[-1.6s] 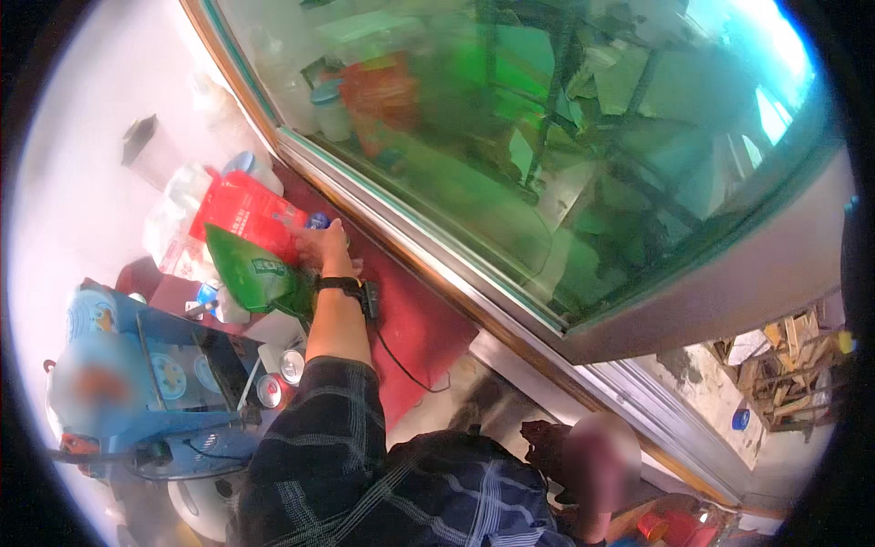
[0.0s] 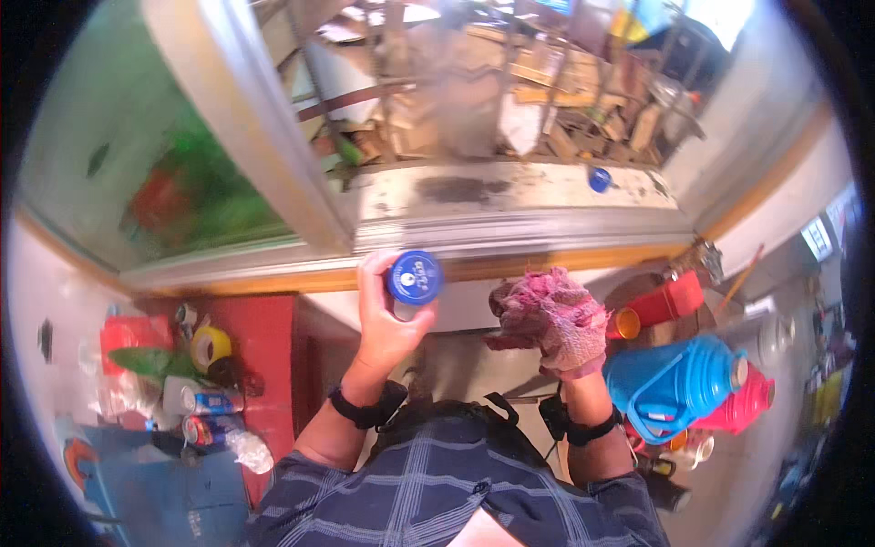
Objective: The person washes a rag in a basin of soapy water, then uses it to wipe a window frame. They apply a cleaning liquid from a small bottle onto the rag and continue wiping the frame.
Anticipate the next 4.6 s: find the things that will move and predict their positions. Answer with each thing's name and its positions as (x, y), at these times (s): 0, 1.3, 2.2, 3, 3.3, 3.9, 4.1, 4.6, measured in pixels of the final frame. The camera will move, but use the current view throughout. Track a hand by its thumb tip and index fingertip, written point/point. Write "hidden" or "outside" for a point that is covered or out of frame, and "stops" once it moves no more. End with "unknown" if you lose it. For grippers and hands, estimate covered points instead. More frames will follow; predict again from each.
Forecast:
pink rag: (547, 317) (609, 340) (601, 369) (607, 313) (611, 332) (600, 339) (607, 342) (597, 326)
small jar with blue lid: (413, 280) (567, 346) (569, 354) (600, 237) (567, 181) (570, 180) (572, 178) (578, 176)
left hand: (430, 302)/(397, 259) (582, 372)/(591, 323) (568, 382)/(588, 340) (594, 255)/(608, 223) (570, 192)/(567, 169) (567, 192)/(570, 160) (570, 191)/(572, 159) (585, 289)/(589, 278)
right hand: (531, 328)/(517, 291) (582, 332)/(593, 306) (572, 354)/(593, 327) (595, 303)/(612, 283) (612, 316)/(622, 305) (609, 324)/(611, 319) (622, 330)/(616, 320) (570, 333)/(587, 296)

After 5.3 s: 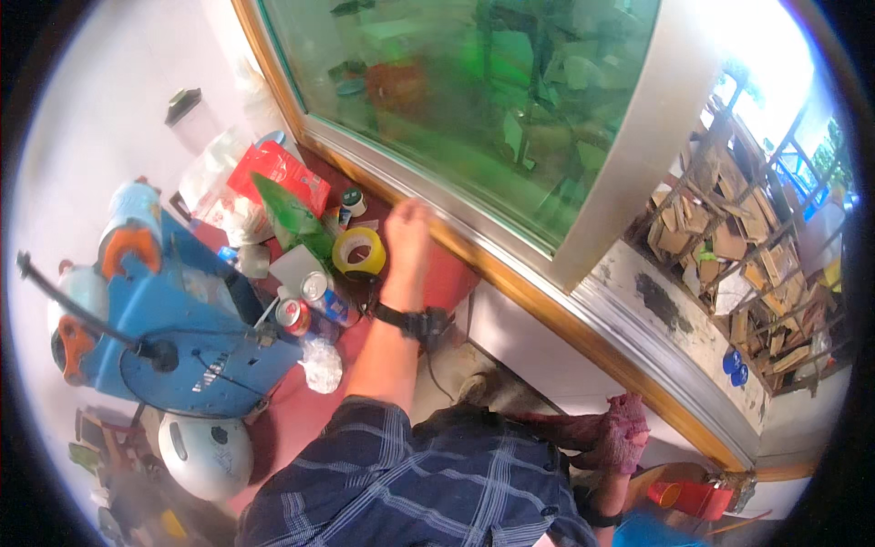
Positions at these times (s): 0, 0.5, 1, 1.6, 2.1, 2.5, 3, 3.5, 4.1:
pink rag: (610, 435) (603, 400) (597, 384) (609, 408) (639, 411) (658, 450) (690, 459) (663, 443) (659, 460)
small jar with green lid: (351, 204) hidden hidden (438, 199) (632, 397) (672, 440) (673, 423) (653, 447) (653, 447)
left hand: (425, 206)/(424, 201) (359, 205)/(338, 194) (363, 208)/(354, 203) (434, 221)/(424, 197) (609, 420)/(629, 378) (646, 469)/(679, 412) (654, 442)/(670, 408) (640, 467)/(664, 432) (634, 467)/(655, 434)
right hand: (610, 417)/(615, 402) (611, 382)/(609, 381) (601, 359)/(601, 363) (611, 391)/(612, 379) (612, 401)/(638, 374) (638, 430)/(662, 415) (683, 443)/(697, 427) (655, 426)/(665, 418) (648, 439)/(668, 425)

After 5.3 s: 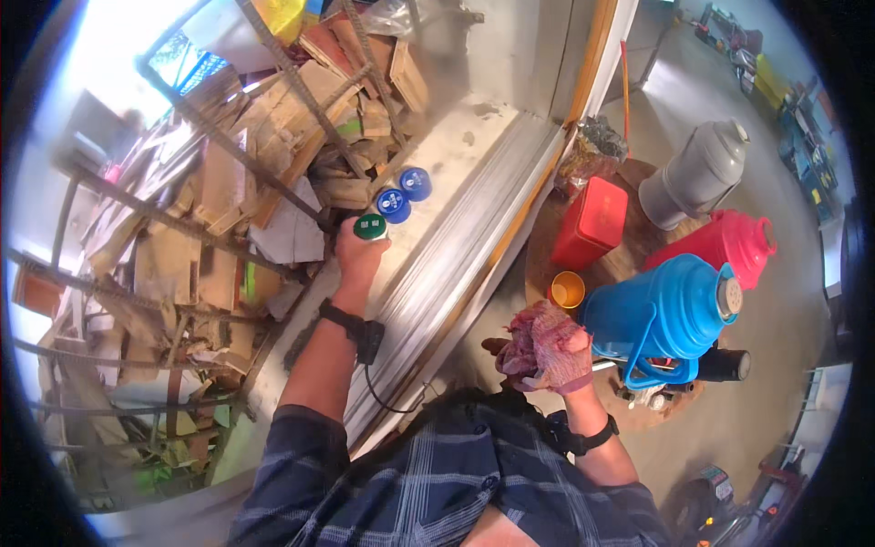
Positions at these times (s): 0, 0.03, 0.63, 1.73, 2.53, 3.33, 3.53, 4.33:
pink rag: (543, 347) (541, 349) (513, 367) (510, 422) (364, 493) (343, 513) (338, 512) (340, 500)
small jar with green lid: (369, 228) (370, 228) (349, 226) (373, 226) stops
left hand: (387, 242)/(365, 225) (386, 241)/(364, 224) (366, 239)/(337, 213) (504, 466)/(480, 416) (358, 502)/(352, 484) (345, 533)/(321, 511) (345, 522)/(324, 510) (373, 507)/(359, 496)
right hand: (518, 367)/(517, 333) (518, 366)/(517, 334) (492, 360)/(497, 358) (492, 417)/(478, 397) (393, 503)/(339, 498) (373, 511)/(340, 515) (367, 520)/(327, 525) (349, 529)/(312, 515)

